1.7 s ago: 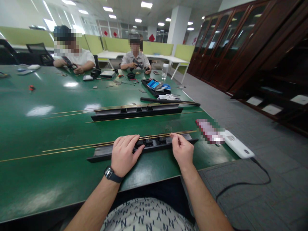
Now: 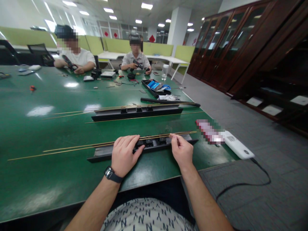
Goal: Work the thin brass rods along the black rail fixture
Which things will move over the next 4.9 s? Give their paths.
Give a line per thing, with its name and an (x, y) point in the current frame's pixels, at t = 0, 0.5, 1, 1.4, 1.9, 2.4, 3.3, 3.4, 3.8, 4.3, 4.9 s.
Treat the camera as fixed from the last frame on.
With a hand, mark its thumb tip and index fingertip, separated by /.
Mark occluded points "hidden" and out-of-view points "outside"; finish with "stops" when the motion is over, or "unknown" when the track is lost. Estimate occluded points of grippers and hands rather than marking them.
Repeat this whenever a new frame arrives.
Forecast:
thin brass rod: (112, 144) (113, 144) (141, 139) (141, 139) (142, 139) (142, 139) (144, 139) stops

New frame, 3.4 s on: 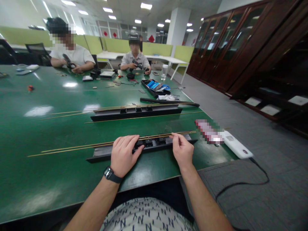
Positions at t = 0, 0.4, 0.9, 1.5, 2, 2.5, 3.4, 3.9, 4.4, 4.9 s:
thin brass rod: (143, 139) (144, 139) (145, 138) (145, 138) (145, 137) (145, 131) stops
thin brass rod: (141, 137) (141, 137) (141, 137) (141, 137) (140, 136) (141, 130) stops
black rail fixture: (147, 145) (147, 145) (147, 146) (147, 145) (147, 144) (145, 137) stops
left hand: (142, 145)/(140, 137) (141, 145)/(141, 137) (142, 145)/(141, 137) (142, 145)/(140, 137) (142, 144)/(140, 136) (140, 137)/(138, 130) stops
right hand: (175, 136)/(172, 133) (174, 135)/(172, 138) (172, 135)/(170, 137) (169, 133)/(166, 137) (169, 132)/(166, 135) (165, 125)/(163, 130) (166, 124)/(162, 126) (166, 126)/(162, 126) stops

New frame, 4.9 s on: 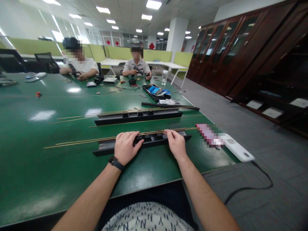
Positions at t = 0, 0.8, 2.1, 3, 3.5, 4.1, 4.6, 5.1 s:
thin brass rod: (142, 133) (143, 131) (144, 131) (145, 131) (146, 131) (147, 131) stops

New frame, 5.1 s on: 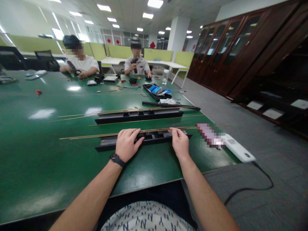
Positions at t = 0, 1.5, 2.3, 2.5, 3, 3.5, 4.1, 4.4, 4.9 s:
thin brass rod: (151, 130) (154, 130) (156, 129) (156, 129) stops

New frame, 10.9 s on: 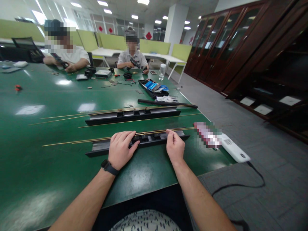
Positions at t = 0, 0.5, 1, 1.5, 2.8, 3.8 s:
thin brass rod: (161, 131) (161, 131) (163, 131) (164, 131) (166, 130) (168, 130)

